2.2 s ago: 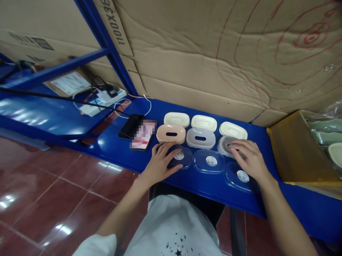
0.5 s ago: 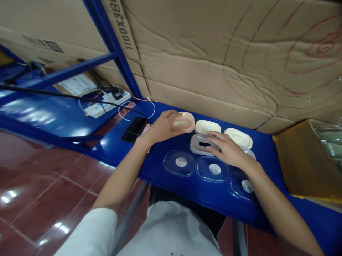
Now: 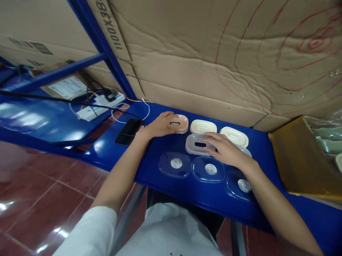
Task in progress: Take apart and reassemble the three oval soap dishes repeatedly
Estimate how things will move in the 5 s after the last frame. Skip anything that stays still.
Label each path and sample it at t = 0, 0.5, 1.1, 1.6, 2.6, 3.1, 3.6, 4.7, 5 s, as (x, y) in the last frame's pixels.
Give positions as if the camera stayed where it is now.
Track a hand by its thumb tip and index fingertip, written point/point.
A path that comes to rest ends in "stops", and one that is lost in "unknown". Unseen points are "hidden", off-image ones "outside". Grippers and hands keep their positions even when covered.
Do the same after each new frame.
gray slotted soap dish tray: (200, 144) (200, 144) (200, 144) (200, 144) (200, 144) (200, 144) (200, 143) (202, 125) (202, 124)
clear oval lid with sticker: (174, 164) (174, 164) (172, 162) (171, 150) (170, 127) (170, 127) (173, 125) stops
left hand: (178, 131)/(180, 121) (177, 133)/(181, 121) (176, 132)/(179, 121) (172, 135)/(180, 123) (168, 136)/(173, 116) (168, 137)/(172, 118) (184, 139)/(192, 126) (183, 137)/(188, 129) (184, 138)/(189, 130)
right hand: (205, 148)/(199, 142) (188, 171)/(182, 157) (172, 176)/(167, 155) (176, 162)/(168, 146) (177, 136)/(168, 125) (177, 136)/(170, 120) (201, 150)/(197, 134) (204, 135)/(198, 119) (204, 134)/(198, 119)

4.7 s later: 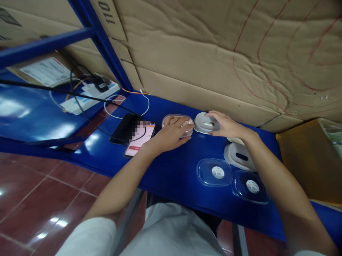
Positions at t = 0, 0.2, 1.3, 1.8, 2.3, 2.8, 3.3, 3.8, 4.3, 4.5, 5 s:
gray slotted soap dish tray: (207, 123) (206, 122) (209, 129) (209, 135) (210, 134) (210, 131) (211, 132) (210, 133) (210, 132) (211, 132) (213, 132)
cream oval soap dish base: (205, 131) (205, 131) (205, 131) (205, 141) (212, 141) (214, 136) (214, 137) (213, 137) hidden hidden hidden
left hand: (189, 136)/(194, 128) (190, 138)/(196, 129) (190, 139)/(195, 130) (192, 141)/(199, 132) (196, 142)/(201, 134) (197, 142)/(201, 134) (197, 141)/(202, 133) (195, 140)/(201, 137) (198, 140)/(201, 139) (198, 140)/(201, 140) (197, 139)/(198, 135)
right hand: (210, 134)/(205, 117) (210, 133)/(203, 116) (214, 140)/(205, 124) (211, 146)/(203, 127) (213, 146)/(205, 128) (214, 142)/(207, 126) (214, 142)/(209, 125) (213, 145)/(205, 128) (213, 144)/(203, 129) (217, 148)/(208, 134) (216, 178)/(197, 154)

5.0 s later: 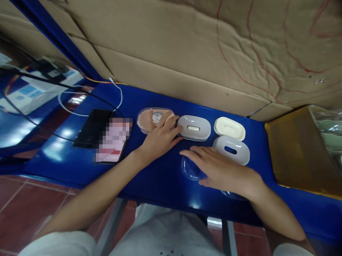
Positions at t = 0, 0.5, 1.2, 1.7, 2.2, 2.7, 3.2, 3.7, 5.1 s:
gray slotted soap dish tray: (194, 128) (194, 128) (191, 134) (191, 136) (196, 129) stops
gray slotted soap dish tray: (231, 150) (231, 150) (231, 150) (231, 150) (231, 150) (231, 150) (236, 141) (237, 127) (227, 130)
clear oval lid with sticker: (198, 166) (194, 133) (191, 135) (191, 136) (197, 128) stops
cream oval soap dish base: (230, 128) (230, 128) (230, 128) (230, 128) (230, 128) (230, 128) (230, 128) (230, 128) (221, 136)
left hand: (181, 136)/(183, 131) (183, 143)/(186, 125) (185, 145)/(188, 120) (184, 146)/(188, 123) (183, 142)/(189, 126) (187, 142)/(197, 134) (187, 144)/(195, 138) stops
right hand: (202, 177)/(180, 153) (198, 145)/(191, 117) (195, 147)/(185, 128) (193, 149)/(184, 128) (233, 140)/(223, 115) (234, 167)/(230, 143) (235, 153)/(237, 132) (234, 137)/(238, 122) (223, 141)/(226, 122)

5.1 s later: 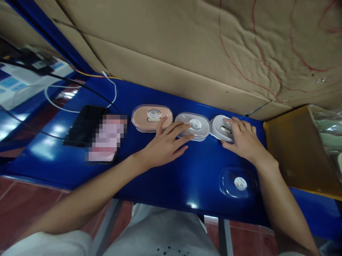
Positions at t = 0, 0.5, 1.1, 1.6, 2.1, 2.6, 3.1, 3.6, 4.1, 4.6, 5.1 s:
gray slotted soap dish tray: (226, 129) (224, 131) (214, 147) (206, 152) (206, 151) (204, 152) (202, 153) (200, 153) (197, 154) (197, 156) (223, 138)
clear oval lid with sticker: (193, 125) (192, 121) (191, 118) stops
clear oval lid with sticker: (238, 183) (238, 183) (238, 183) (232, 182) (208, 152) (208, 150) (203, 152) (201, 151) (197, 153) (197, 154) (224, 137)
left hand: (186, 144)/(193, 137) (184, 143)/(194, 132) (193, 163)/(203, 154) (188, 159)/(196, 146) (190, 166)/(196, 140) (189, 163)/(197, 136) (189, 164)/(196, 139) (191, 166)/(197, 143) (186, 166)/(194, 152) (186, 170)/(194, 149) (163, 130)/(166, 113)
right hand: (222, 139)/(225, 120) (221, 144)/(224, 120) (239, 189)/(234, 156) (231, 196)/(227, 161) (208, 168)/(213, 139) (209, 168)/(215, 139) (202, 171)/(209, 141) (201, 170)/(206, 142) (205, 170)/(204, 148) (206, 171)/(203, 151) (231, 153)/(234, 133)

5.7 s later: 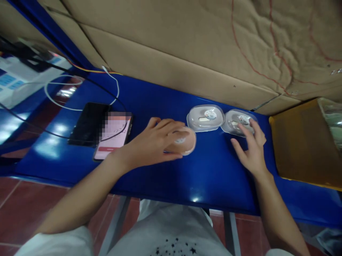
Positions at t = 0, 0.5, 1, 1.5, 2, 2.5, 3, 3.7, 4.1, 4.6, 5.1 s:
peach slotted soap dish tray: (177, 141) (182, 150) (183, 151) (189, 149) (191, 147) (182, 131) (177, 127) (180, 139) stops
gray slotted soap dish tray: (205, 119) (205, 119) (205, 119) (205, 119) (205, 119) (205, 119) (205, 119) (216, 127) (213, 137) (212, 144) (211, 143)
clear oval lid with sticker: (177, 139) (184, 141) (164, 118) (160, 107) stops
clear oval lid with sticker: (206, 117) (206, 117) (206, 117) (206, 117) (206, 117) (206, 117) (206, 117) (213, 121) (208, 111) (203, 115) (201, 115)
cream oval soap dish base: hidden hidden hidden hidden hidden (192, 151) (185, 159) (187, 176) stops
left hand: (179, 151)/(188, 137) (183, 155)/(191, 133) (171, 129)/(170, 110) (185, 165)/(194, 146) (188, 166)/(195, 149) (176, 144)/(184, 131) (171, 138)/(179, 126) (206, 129)/(209, 113) (204, 121)/(203, 104) (197, 124)/(200, 108) (202, 154)/(205, 144)
right hand: (233, 141)/(238, 124) (209, 161)/(204, 146) (201, 174)/(193, 161) (205, 165)/(200, 154) (205, 165)/(202, 148) (203, 167)/(197, 160) (196, 181)/(188, 170) (213, 158)/(211, 145) (213, 154)/(210, 143) (214, 158)/(208, 154) (215, 156)/(211, 153)

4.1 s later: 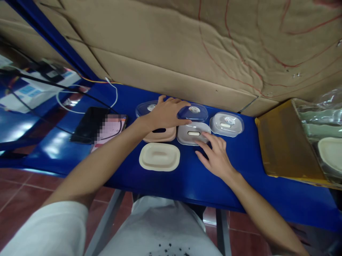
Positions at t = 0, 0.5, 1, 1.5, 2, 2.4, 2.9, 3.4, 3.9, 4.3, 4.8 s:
gray slotted soap dish tray: (194, 134) (194, 141) (195, 140) (196, 142) (196, 134) (195, 137) stops
gray slotted soap dish tray: (227, 124) (227, 124) (227, 124) (227, 124) (227, 124) (226, 126) (228, 136) (233, 152) (233, 152) (231, 151) (237, 154)
clear oval lid with sticker: (228, 122) (228, 122) (228, 122) (228, 122) (228, 122) (228, 123) (231, 133) (238, 137) (223, 121) stops
cream oval soap dish base: hidden hidden hidden (192, 155) (194, 156) (199, 164) stops
left hand: (190, 122)/(190, 107) (185, 125)/(188, 111) (188, 152)/(192, 142) (193, 153)/(191, 144) (192, 145)/(190, 136) (188, 148)/(190, 139) (192, 155)/(197, 146) (192, 178)/(200, 168) (192, 175)/(194, 167) (193, 169)/(194, 166) (193, 168)/(196, 164)
right hand: (199, 151)/(195, 141) (199, 155)/(193, 151) (200, 153)/(195, 150) (200, 153)/(199, 148) (196, 164)/(197, 168) (217, 143)/(217, 131) (227, 146)/(232, 128) (239, 150)/(240, 133) (222, 132)/(223, 118) (230, 160)/(229, 150) (233, 167)/(231, 155)

